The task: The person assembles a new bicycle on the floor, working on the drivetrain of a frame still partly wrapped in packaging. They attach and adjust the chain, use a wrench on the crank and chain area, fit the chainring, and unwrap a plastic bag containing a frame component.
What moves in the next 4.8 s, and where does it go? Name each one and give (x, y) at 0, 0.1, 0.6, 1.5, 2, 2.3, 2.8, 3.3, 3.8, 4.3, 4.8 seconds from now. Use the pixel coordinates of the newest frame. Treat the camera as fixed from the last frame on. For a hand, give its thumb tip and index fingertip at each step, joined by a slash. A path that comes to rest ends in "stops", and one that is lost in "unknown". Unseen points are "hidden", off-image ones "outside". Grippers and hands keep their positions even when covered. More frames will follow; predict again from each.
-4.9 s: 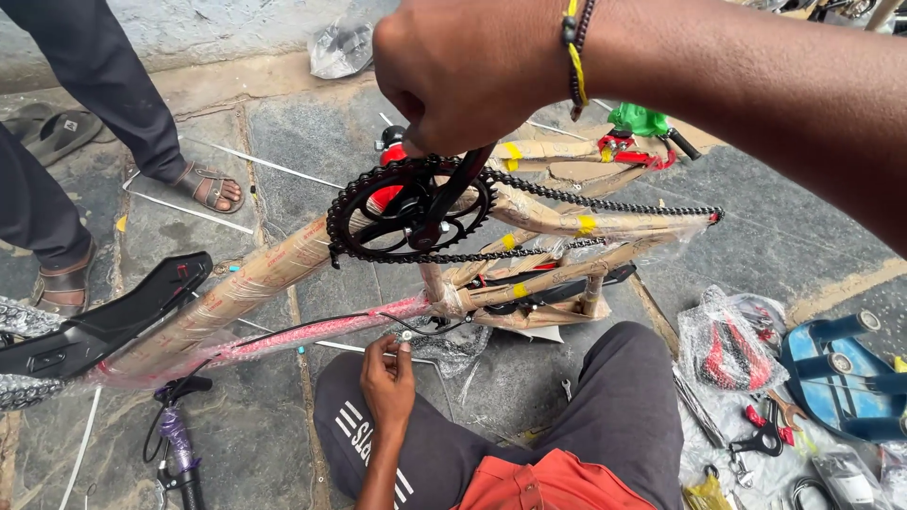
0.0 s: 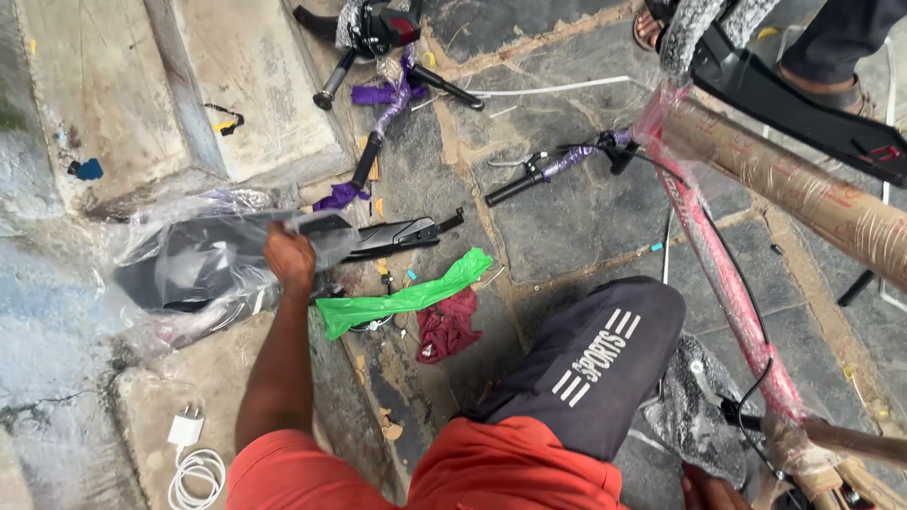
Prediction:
black chain guard: (220, 261) (227, 286) (574, 377) (661, 437) (652, 464) (675, 471) (692, 435) (721, 408) (620, 328) (653, 353) (707, 397)
clear plastic bag: (227, 258) (234, 283) (586, 370) (679, 457) (686, 499) outside (687, 424) (640, 354) (470, 272) (437, 248) hidden
left hand: (301, 236)/(288, 219) (281, 232)/(275, 225) (538, 392)/(533, 392) (546, 312)/(542, 312) (540, 307)/(541, 314) (561, 309)/(576, 318) (511, 316)/(521, 318) (474, 340)/(484, 338) (278, 270)/(288, 258) (247, 157)/(246, 158) unknown
right hand: (690, 493)/(693, 482) (694, 497)/(696, 485) (575, 441)/(588, 408) outside outside outside outside outside outside outside outside

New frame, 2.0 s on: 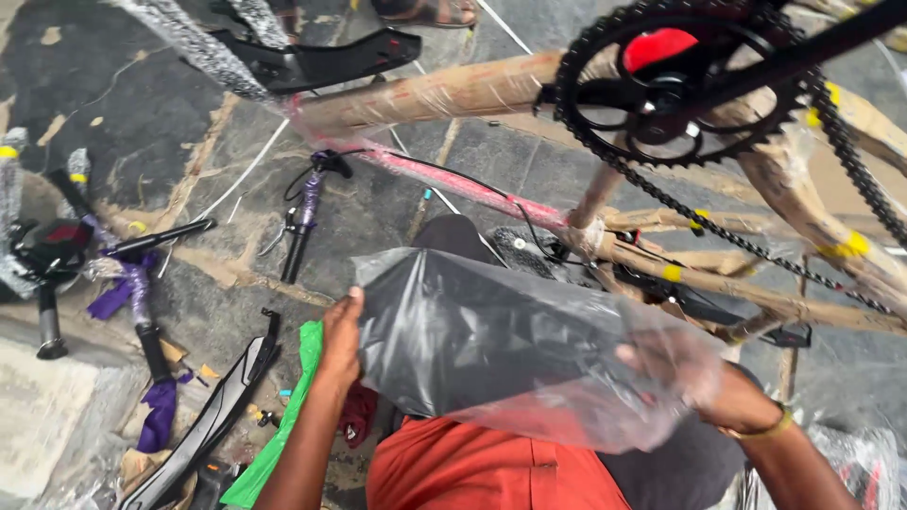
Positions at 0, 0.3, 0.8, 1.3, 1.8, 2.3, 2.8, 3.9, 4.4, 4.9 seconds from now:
black chain guard: (496, 340) (502, 334) (499, 301) (499, 270) (332, 274) (396, 270) (483, 270) (513, 345) (690, 199) (619, 208)
clear plastic bag: (531, 347) (545, 343) (490, 297) (446, 270) (271, 300) (262, 297) hidden hidden hidden hidden
left hand: (353, 287)/(369, 291) (343, 282)/(370, 279) (317, 310)/(338, 305) (325, 345)/(344, 336) (101, 401)/(112, 386) (38, 336)/(43, 336) unknown
right hand: (635, 359)/(638, 339) (653, 370)/(655, 328) (728, 336)/(719, 338) (689, 305)/(688, 307) (568, 303)/(572, 289) (555, 312)/(577, 326) (636, 354)/(655, 373) outside outside (838, 390)/(835, 374)

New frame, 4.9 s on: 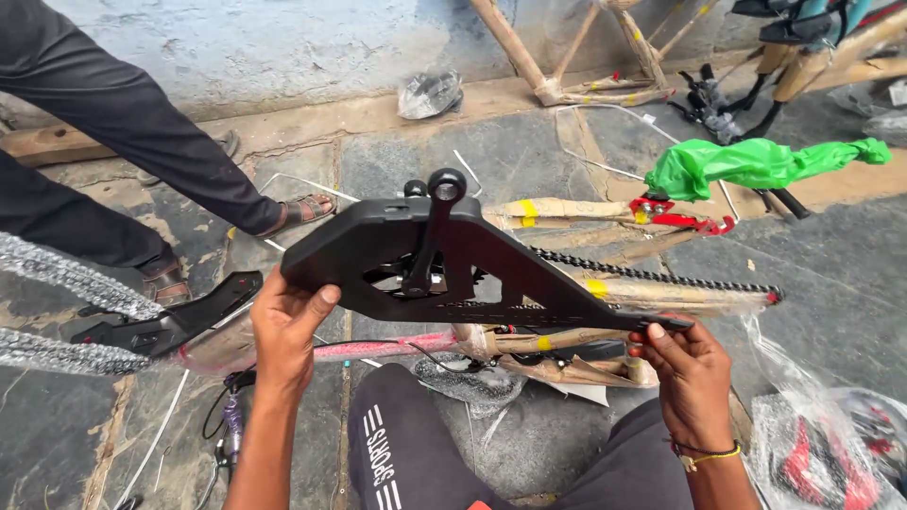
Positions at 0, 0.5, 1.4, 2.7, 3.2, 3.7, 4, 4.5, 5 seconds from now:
black chain guard: (439, 269) (383, 264) (411, 260) hidden hidden hidden hidden (424, 268) (424, 268)
small silver bolt: hidden hidden hidden hidden hidden (716, 470) (599, 412) (619, 411) (606, 400)
left hand: (338, 291)/(323, 257) (312, 289)/(281, 251) (411, 346)/(397, 336) (575, 261)/(577, 264) unknown
right hand: (658, 325)/(655, 314) (629, 320)/(632, 311) (639, 299)/(651, 301) outside outside (717, 472)/(710, 471) (632, 418)/(637, 406) (619, 416)/(649, 394) (606, 407)/(634, 380)

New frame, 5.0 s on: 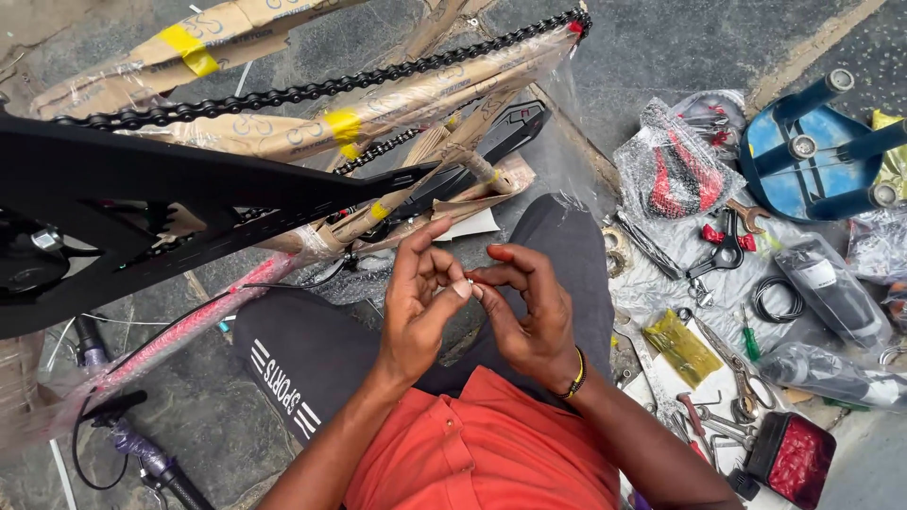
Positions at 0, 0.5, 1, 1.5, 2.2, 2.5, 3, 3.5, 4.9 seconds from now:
small silver bolt: (471, 285) (464, 264) (467, 269) (468, 269) (465, 280) (544, 286) hidden hidden hidden
left hand: (453, 275)/(449, 223) (437, 254)/(460, 257) (433, 253)/(457, 260) (452, 261)/(460, 263) (439, 263)/(448, 280) (396, 287)/(402, 303) (294, 335)/(306, 354) (272, 351)/(281, 367) (368, 352)/(369, 368)
right hand: (477, 290)/(499, 248) (471, 271)/(489, 234) (472, 272)/(490, 237) (472, 272)/(489, 235) (472, 280)/(462, 269) (550, 291)/(546, 282) (705, 300)/(711, 299) (709, 284)/(714, 289) (686, 274)/(689, 277)

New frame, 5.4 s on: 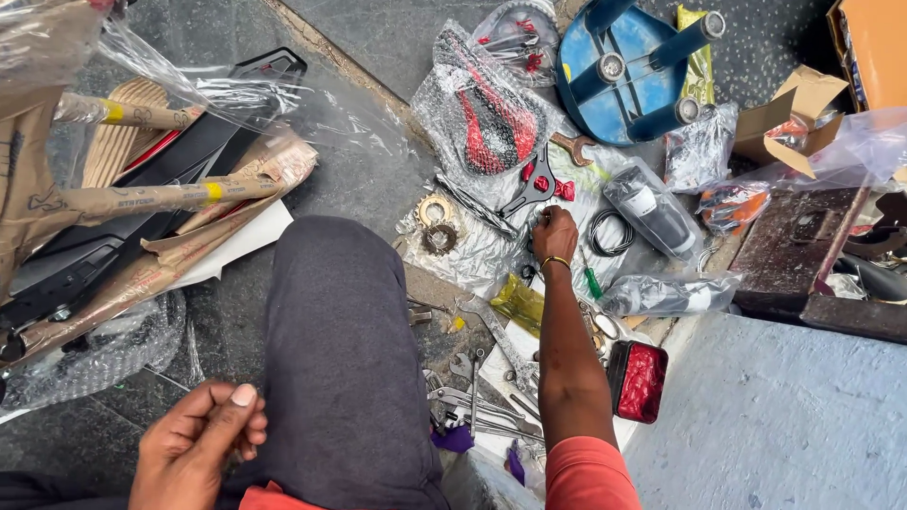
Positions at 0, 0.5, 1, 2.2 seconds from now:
small silver bolt: hidden (466, 261) (473, 257) (418, 252)
small silver nut: hidden hidden (313, 383) (225, 362)
left hand: (245, 392)/(260, 404) (304, 387)/(317, 378) (300, 384)/(314, 382) (213, 370)/(223, 356)
right hand: (547, 217)/(548, 213) (457, 257)/(458, 255) (475, 255)/(477, 241) (421, 244)/(423, 231)

